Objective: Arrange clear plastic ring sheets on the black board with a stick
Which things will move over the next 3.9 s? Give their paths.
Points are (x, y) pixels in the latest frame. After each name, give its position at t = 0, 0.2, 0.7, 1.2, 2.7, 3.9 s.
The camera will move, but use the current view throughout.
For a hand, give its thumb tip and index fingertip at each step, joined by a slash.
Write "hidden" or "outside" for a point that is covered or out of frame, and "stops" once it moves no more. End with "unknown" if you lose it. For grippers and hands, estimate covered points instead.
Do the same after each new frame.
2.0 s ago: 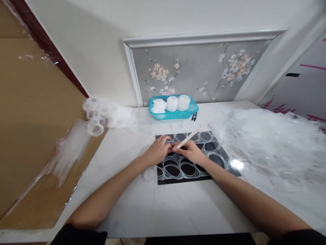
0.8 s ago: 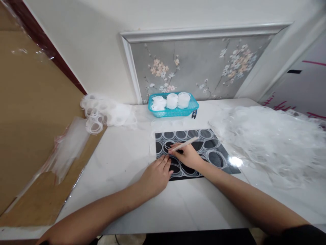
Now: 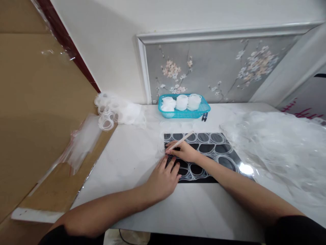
flat white stick: (180, 142) (179, 142) (180, 142) hidden (270, 108) (217, 127)
left hand: (180, 174)/(178, 162) (180, 175)/(178, 162) (180, 175)/(178, 162) (181, 176)/(179, 163) (178, 125)/(188, 94) (178, 97)/(168, 84)

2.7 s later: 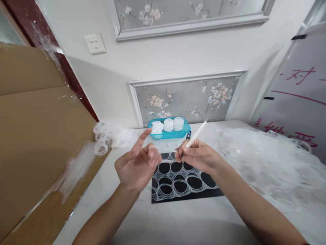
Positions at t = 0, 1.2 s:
flat white stick: (196, 135) (190, 147)
left hand: (140, 149)/(150, 130) (159, 126)/(151, 117)
right hand: (183, 150)/(182, 152) (177, 157)/(178, 161)

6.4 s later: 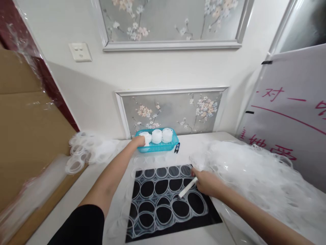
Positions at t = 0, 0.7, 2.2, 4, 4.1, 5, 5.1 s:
flat white stick: (188, 188) (218, 244) (204, 215) (232, 172) (213, 168) (191, 163) (192, 160)
clear plastic ring sheet: (166, 193) (166, 195) (163, 196) (164, 201) (166, 201) (169, 197) (169, 195)
right hand: (201, 181)/(194, 177) (206, 224)/(212, 219) (207, 209)/(208, 201) (222, 177)/(230, 190) (211, 174)/(216, 181) (193, 163)/(188, 159) (192, 160)/(189, 157)

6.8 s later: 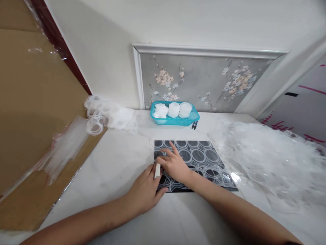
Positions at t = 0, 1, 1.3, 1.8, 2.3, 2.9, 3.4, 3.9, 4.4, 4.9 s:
flat white stick: (158, 169) (188, 150) (185, 149) (193, 135) (187, 145) (189, 152) (188, 152) (189, 153) (181, 158) (203, 152)
left hand: (167, 188)/(162, 170) (162, 152)/(162, 150) (171, 179)/(175, 170) (170, 179)/(174, 169) (171, 179)/(174, 170) (172, 180)/(175, 169) (172, 180)/(174, 170) (172, 180)/(174, 170) (171, 180)/(174, 169) (186, 184)/(184, 168)
right hand: (162, 159)/(158, 160) (176, 157)/(174, 159) (175, 157)/(174, 158) (188, 139)/(182, 141) (174, 151)/(174, 154) (174, 157)/(173, 160) (174, 158)/(172, 160) (173, 158)/(171, 159) (179, 150)/(173, 149) (188, 157)/(185, 159)

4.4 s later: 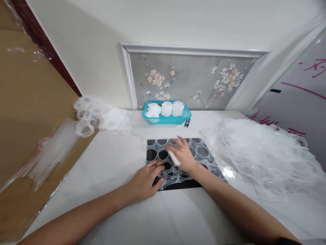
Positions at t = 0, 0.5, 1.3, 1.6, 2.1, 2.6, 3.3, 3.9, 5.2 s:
flat white stick: (173, 157) (194, 150) (194, 152) (194, 152) (215, 135) (208, 149) (227, 133) (220, 147) (224, 139)
left hand: (163, 179)/(167, 169) (178, 182)/(176, 167) (179, 181)/(179, 166) (180, 181)/(179, 166) (178, 178)/(179, 166) (199, 178)/(192, 161) (195, 179)/(191, 162) (211, 178)/(202, 159) (213, 184)/(204, 163)
right hand: (171, 149)/(165, 148) (180, 155)/(177, 157) (180, 156)/(176, 157) (180, 156)/(177, 158) (200, 129)/(195, 129) (193, 152)/(189, 153) (217, 130)/(210, 128) (205, 150)/(201, 148) (208, 142)/(205, 142)

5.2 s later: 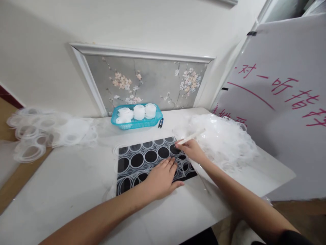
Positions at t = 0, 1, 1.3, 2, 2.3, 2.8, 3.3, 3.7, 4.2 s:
flat white stick: (191, 137) (186, 149) (198, 122) (180, 147) (178, 149) (177, 150) (166, 163) (172, 142) (165, 152)
left hand: (185, 183)/(177, 163) (185, 179)/(177, 159) (186, 183)/(178, 161) (175, 189)/(167, 168) (174, 186)/(165, 168) (175, 183)/(167, 166) (173, 185)/(167, 166) (167, 191)/(162, 169) (159, 195)/(154, 172)
right hand: (177, 143)/(176, 143) (177, 153)/(174, 155) (187, 128)/(183, 128) (165, 154)/(165, 156) (165, 156)/(164, 157) (165, 156)/(164, 157) (167, 151)/(165, 154) (161, 146)/(159, 150) (152, 162)/(150, 165)

